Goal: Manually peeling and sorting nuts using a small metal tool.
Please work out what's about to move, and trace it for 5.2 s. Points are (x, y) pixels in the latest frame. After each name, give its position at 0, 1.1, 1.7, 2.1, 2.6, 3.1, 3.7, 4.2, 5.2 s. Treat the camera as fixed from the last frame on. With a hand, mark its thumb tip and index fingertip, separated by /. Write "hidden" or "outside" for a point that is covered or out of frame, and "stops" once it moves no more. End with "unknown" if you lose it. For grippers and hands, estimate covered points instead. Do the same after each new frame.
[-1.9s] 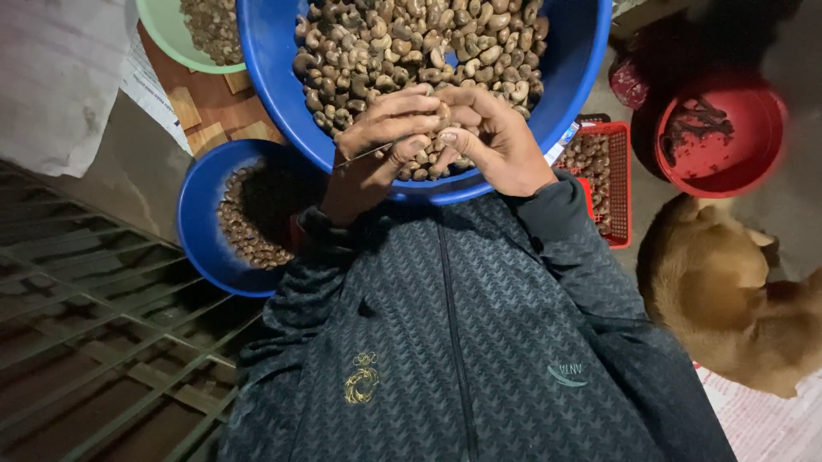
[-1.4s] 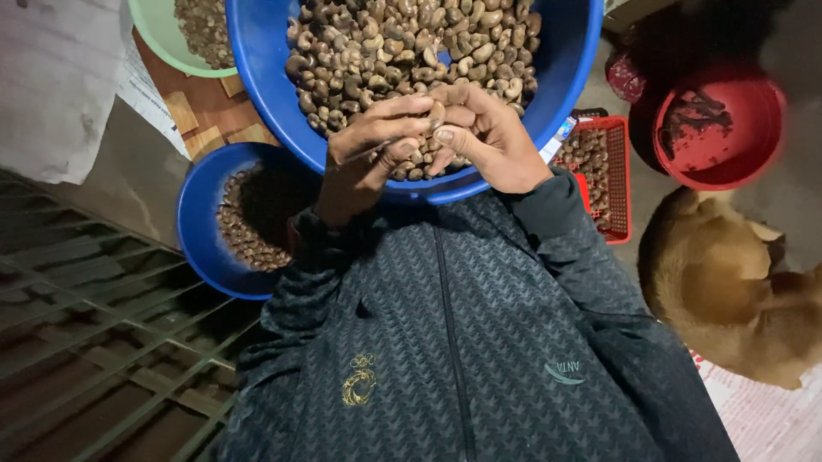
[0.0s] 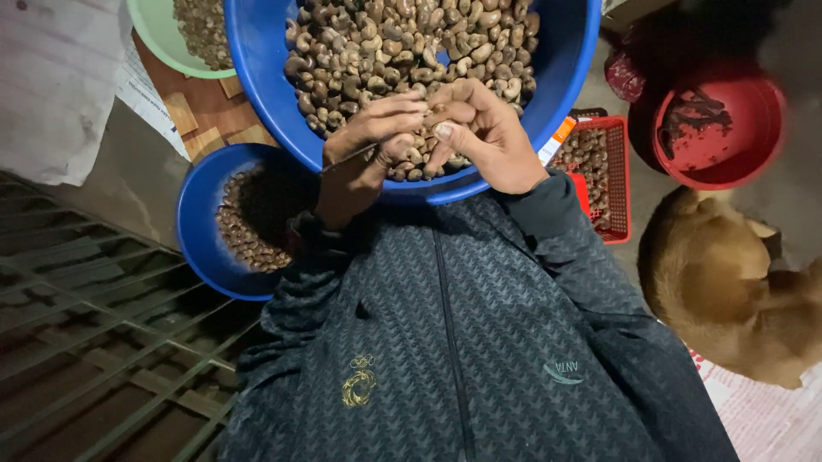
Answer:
thin metal peeling knife: (352, 155) (351, 133) (364, 138) (370, 138) (376, 142) (375, 148) (367, 144) (365, 147) (365, 150)
brown cashew nut: hidden hidden hidden hidden (454, 107) (435, 107) (432, 109) (432, 104) (431, 111)
left hand: (415, 145)/(422, 125) (400, 119)/(407, 99) (411, 127)/(416, 106) (412, 124)/(420, 104) (421, 132)/(430, 112) (422, 138)/(432, 114) (414, 136)/(423, 113) (415, 145)/(424, 123) (414, 139)/(423, 113)
right hand: (443, 130)/(432, 101) (623, 157)/(646, 138) (501, 123)/(497, 98) (512, 131)/(510, 103) (469, 108)/(468, 94) (451, 121)/(442, 81) (438, 126)/(434, 86) (441, 129)/(438, 82) (444, 126)/(429, 88)

